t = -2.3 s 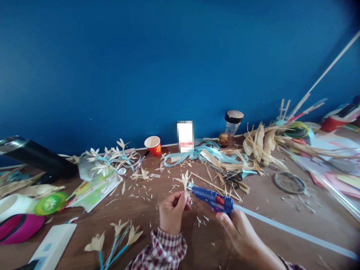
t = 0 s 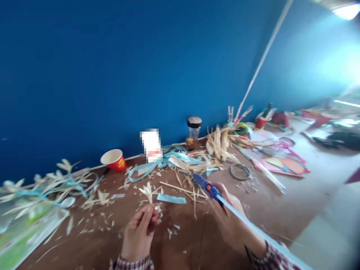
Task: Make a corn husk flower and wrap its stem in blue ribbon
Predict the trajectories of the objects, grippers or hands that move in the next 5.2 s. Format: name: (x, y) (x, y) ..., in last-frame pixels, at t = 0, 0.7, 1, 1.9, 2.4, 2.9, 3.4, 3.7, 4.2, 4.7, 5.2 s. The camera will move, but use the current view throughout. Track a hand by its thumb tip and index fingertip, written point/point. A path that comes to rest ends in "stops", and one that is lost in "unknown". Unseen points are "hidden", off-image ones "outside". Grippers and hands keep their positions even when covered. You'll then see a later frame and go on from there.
blue hot glue gun: (209, 188) (251, 183) (252, 187) stops
corn husk flower: (148, 193) (150, 193) (148, 194) (151, 194) (153, 194) (158, 195) stops
short light blue ribbon strip: (172, 199) (172, 199) (172, 199) (169, 198) (167, 198) (169, 199) (166, 200) (166, 201) (164, 202) (163, 202) (161, 205)
left hand: (155, 208)/(153, 206) (156, 207)/(154, 205) (154, 207)/(154, 204) (155, 209)/(154, 206) (157, 208)/(156, 206) (162, 208)/(161, 209) (161, 209)/(161, 211) (161, 209)/(161, 212) (161, 209)/(161, 211) (160, 209)/(160, 212) (162, 210)/(162, 214)
right hand: (213, 198)/(211, 188) (262, 193)/(257, 183) (227, 190)/(223, 183) (170, 197)/(166, 198) (168, 196)/(167, 199) (167, 197)/(164, 200) (165, 198)/(163, 200) (165, 198)/(163, 201) (165, 199)/(163, 203) (163, 199)/(163, 203) (161, 200)/(163, 205)

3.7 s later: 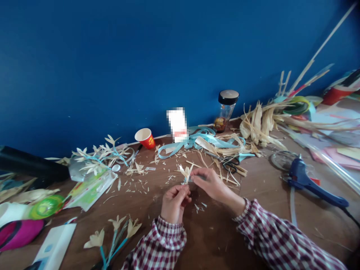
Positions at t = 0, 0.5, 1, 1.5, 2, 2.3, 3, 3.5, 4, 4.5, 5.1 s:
short light blue ribbon strip: (192, 179) (191, 180) (189, 180) (188, 182) (188, 182) (186, 183) (187, 185) (186, 184) (186, 184) (188, 182) (191, 182)
left hand: (188, 186)/(188, 188) (188, 186)/(187, 188) (187, 186)/(186, 188) (189, 186)/(189, 191) (192, 188)/(190, 186) (188, 186)/(186, 180) (187, 190)/(187, 181) (179, 184)/(180, 176) (184, 184)/(184, 181) stops
right hand: (192, 176)/(190, 179) (192, 178)/(189, 180) (190, 177)/(190, 181) (188, 178)/(191, 183) (188, 177)/(192, 182) (187, 179)/(190, 184) (187, 180)/(191, 183) (187, 179)/(190, 182) (185, 181)/(188, 183) (188, 182)/(183, 183) (188, 182)/(181, 182)

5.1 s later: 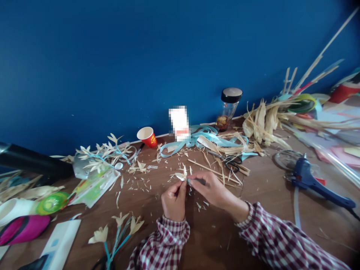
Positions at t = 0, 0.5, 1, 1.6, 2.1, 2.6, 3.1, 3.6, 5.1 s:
right hand: (190, 181)/(184, 181) (191, 180)/(186, 180) (192, 180)/(190, 182) (191, 181)/(189, 185) (194, 183)/(190, 184) (194, 181)/(188, 180) (195, 178)/(190, 175) (195, 177)/(191, 176) (187, 185)/(191, 193)

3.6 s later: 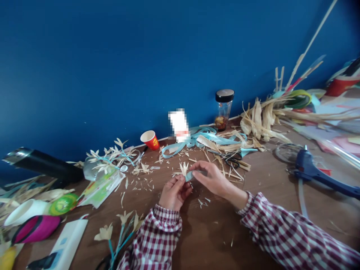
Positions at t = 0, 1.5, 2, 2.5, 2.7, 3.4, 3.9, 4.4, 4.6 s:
short light blue ribbon strip: (190, 175) (194, 170) (192, 170) (191, 168) (194, 167) (196, 171) (195, 169) (189, 175) (192, 176)
right hand: (194, 171)/(190, 171) (186, 178)/(190, 187) (186, 179)/(191, 189) (187, 177)/(187, 178) (187, 176)/(189, 178) (187, 178)/(189, 186) (189, 173)/(188, 174) (193, 176)/(187, 173) (192, 178)/(188, 175)

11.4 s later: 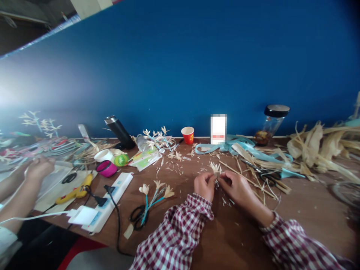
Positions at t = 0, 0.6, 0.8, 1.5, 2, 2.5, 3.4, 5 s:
corn husk flower: (215, 170) (215, 168) (215, 168) (212, 167) (209, 165) (207, 164) (205, 163) (208, 166)
short light blue ribbon strip: (222, 178) (222, 177) (221, 177) (219, 175) (219, 172) (219, 170) (219, 170) (221, 172)
left hand: (215, 175)/(218, 175) (215, 174)/(217, 174) (215, 175)/(216, 174) (214, 173)/(216, 175) (212, 170)/(212, 173) (211, 169)/(212, 172) (210, 169)/(209, 172) (211, 170)/(212, 174)
right hand: (219, 178)/(218, 180) (219, 178)/(218, 180) (219, 178)/(218, 180) (224, 175)/(222, 177) (231, 170)/(229, 172) (232, 168)/(231, 170) (233, 167)/(231, 170) (257, 219)/(256, 224)

